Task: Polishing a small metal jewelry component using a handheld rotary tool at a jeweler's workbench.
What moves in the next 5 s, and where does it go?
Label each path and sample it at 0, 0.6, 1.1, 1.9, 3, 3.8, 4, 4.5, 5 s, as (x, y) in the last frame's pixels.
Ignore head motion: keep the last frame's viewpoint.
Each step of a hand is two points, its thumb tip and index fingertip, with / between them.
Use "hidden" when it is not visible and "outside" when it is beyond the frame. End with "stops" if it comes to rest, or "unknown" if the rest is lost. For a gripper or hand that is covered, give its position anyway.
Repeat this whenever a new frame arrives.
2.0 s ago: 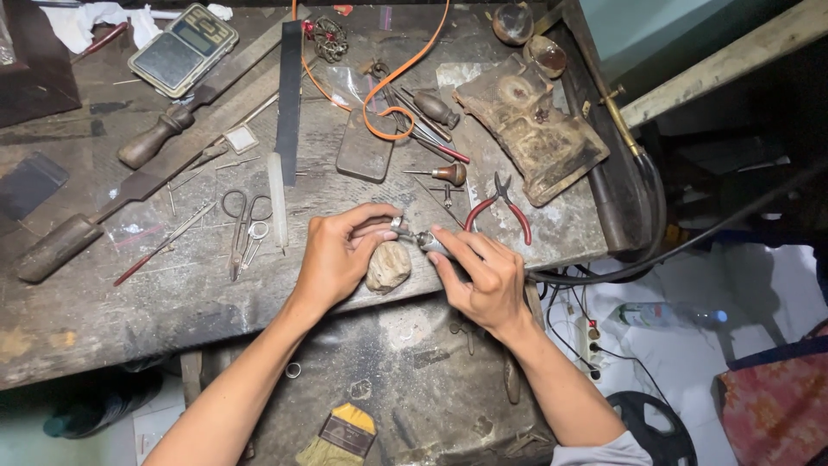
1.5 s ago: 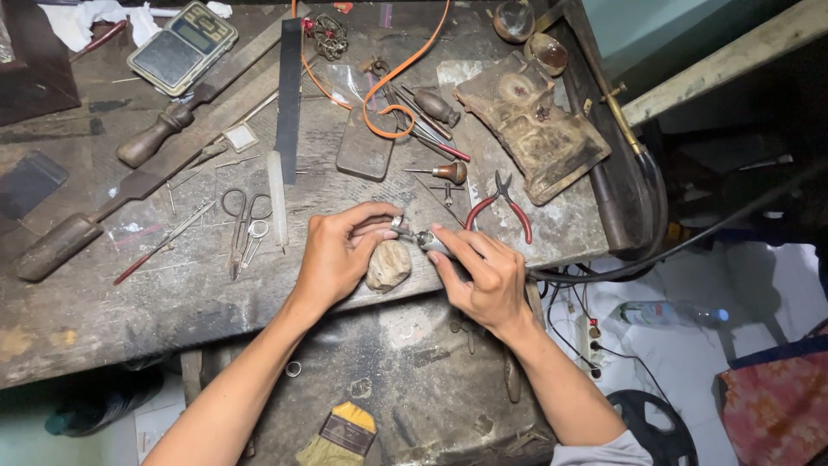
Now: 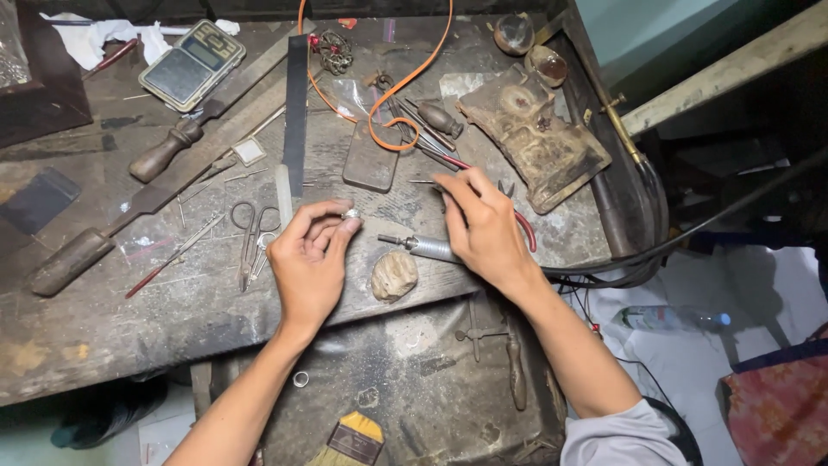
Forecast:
small silver ring: (352, 214) (361, 217) (363, 218) (406, 253) stops
thin dark needle file: hidden (439, 192) (439, 193) (425, 260) (426, 266) (426, 269) stops
left hand: (353, 219)/(349, 209) (363, 223)/(358, 215) (364, 224)/(360, 216) (406, 256)/(404, 252) stops
right hand: (449, 197)/(433, 182) (438, 227)/(425, 223) (436, 226)/(423, 223) (440, 272)/(424, 262) (436, 272)/(416, 260) stops

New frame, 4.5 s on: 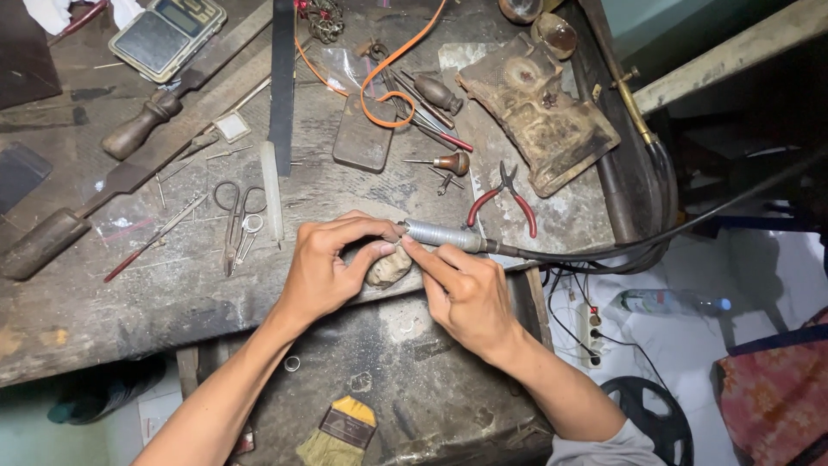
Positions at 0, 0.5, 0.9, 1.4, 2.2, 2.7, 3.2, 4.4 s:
thin dark needle file: (419, 259) (422, 261) (423, 261) (430, 253) (465, 207) (459, 186) (469, 197) (469, 197)
graver with gray-brown wooden handle: (436, 92) (436, 92) (436, 92) (436, 92) (436, 92) (436, 92) (423, 86) (438, 260)
right hand: (428, 262)/(405, 250) (431, 262)/(407, 250) (428, 261)/(405, 249) (431, 246)/(413, 238) (459, 220)/(437, 216) (462, 145)/(446, 139) (444, 96)/(427, 53) (416, 253)/(403, 246)

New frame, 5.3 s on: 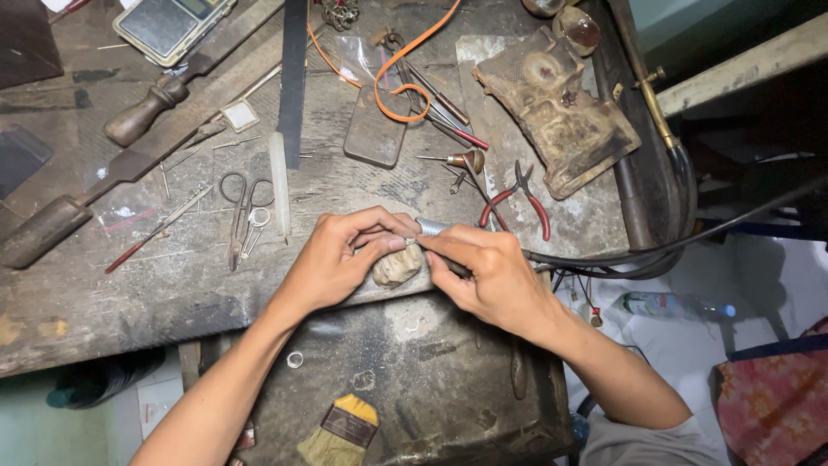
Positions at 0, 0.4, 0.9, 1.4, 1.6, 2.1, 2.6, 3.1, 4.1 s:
graver with gray-brown wooden handle: (454, 264) (454, 264) (450, 262) (428, 252) (444, 260) (428, 255) (446, 260) (446, 260) (427, 251)
right hand: (429, 256)/(416, 247) (428, 254)/(416, 249) (427, 252)/(423, 253) (428, 256)/(430, 255) (428, 255)/(429, 256) (428, 257)/(432, 249) (428, 253)/(432, 255) (429, 255)/(433, 253) (426, 253)/(442, 254)

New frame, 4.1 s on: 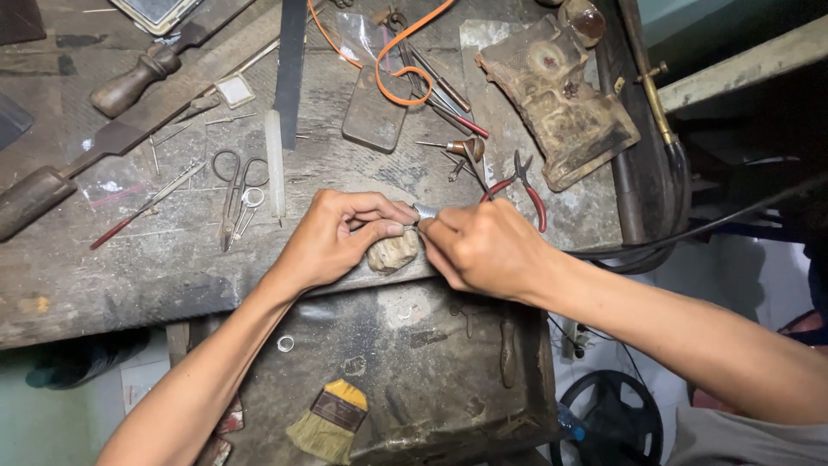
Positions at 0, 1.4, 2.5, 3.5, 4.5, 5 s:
graver with gray-brown wooden handle: (426, 236) (452, 246) (447, 256) stops
left hand: (402, 227)/(414, 222) (400, 223)/(413, 220) (401, 225)/(411, 219) (399, 210)/(413, 207) (403, 229)/(412, 218) (403, 227)/(412, 221)
right hand: (424, 238)/(440, 240) (434, 233)/(433, 234) (423, 238)/(411, 235) (421, 231)/(410, 226) (425, 237)/(413, 230) (423, 234)/(413, 235)

